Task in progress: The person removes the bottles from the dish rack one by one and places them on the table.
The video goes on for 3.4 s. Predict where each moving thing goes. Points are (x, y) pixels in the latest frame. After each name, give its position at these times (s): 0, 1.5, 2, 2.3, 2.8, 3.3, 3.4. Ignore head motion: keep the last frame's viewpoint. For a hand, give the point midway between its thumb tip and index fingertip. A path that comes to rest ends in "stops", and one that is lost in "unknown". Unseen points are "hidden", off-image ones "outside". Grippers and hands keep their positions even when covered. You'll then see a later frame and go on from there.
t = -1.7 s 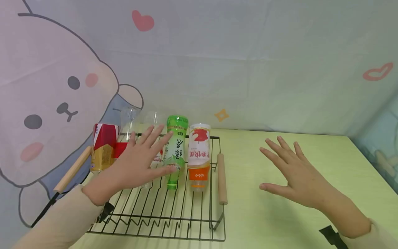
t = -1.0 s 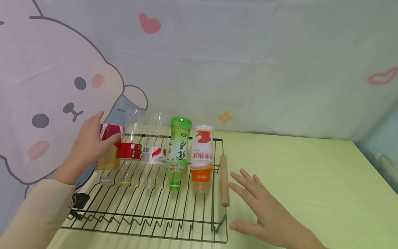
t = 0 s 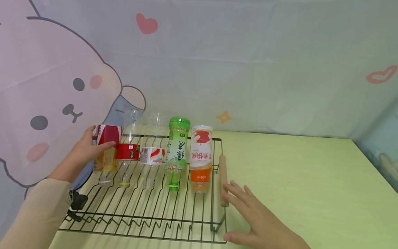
tea bottle with red and gold label: (107, 151) (106, 149) (107, 144) (108, 141) (115, 138) (131, 137) (136, 137)

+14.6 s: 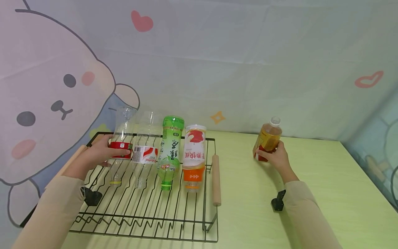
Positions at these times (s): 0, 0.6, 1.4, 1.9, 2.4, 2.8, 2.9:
clear cola bottle with red label and yellow neck ring: (121, 145) (120, 141) (119, 135) (122, 129) (138, 128) (148, 132) (150, 134)
left hand: (125, 141) (125, 138) (123, 131) (126, 125) (140, 126) (150, 130) (151, 131)
right hand: (261, 143) (265, 140) (279, 134) (286, 125) (277, 122) (268, 124) (266, 125)

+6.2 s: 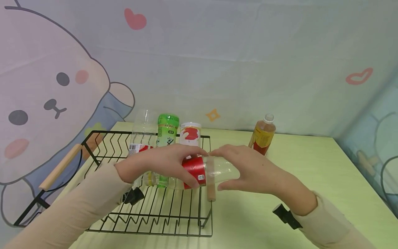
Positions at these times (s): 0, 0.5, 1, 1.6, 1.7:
clear cola bottle with red label and yellow neck ring: (202, 171) (204, 172) (205, 172) (212, 165) (214, 163)
right hand: (212, 168) (212, 170) (213, 169) (220, 163) (221, 162)

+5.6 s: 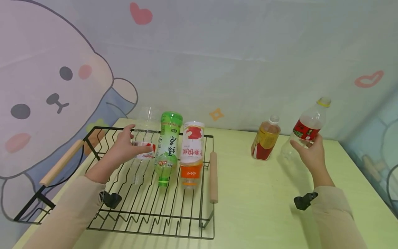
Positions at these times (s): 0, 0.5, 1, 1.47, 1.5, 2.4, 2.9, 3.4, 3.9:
clear water bottle with white and red label: (144, 146) (144, 146) (144, 146) (144, 146) (144, 146) (141, 141) (139, 136) (142, 133) (147, 130)
left hand: (145, 135) (145, 137) (145, 138) (145, 139) (145, 139) (141, 136) (140, 132) (143, 127) (150, 126)
right hand: (294, 133) (291, 138) (291, 140) (291, 140) (291, 140) (296, 139) (307, 136) (318, 128) (316, 119)

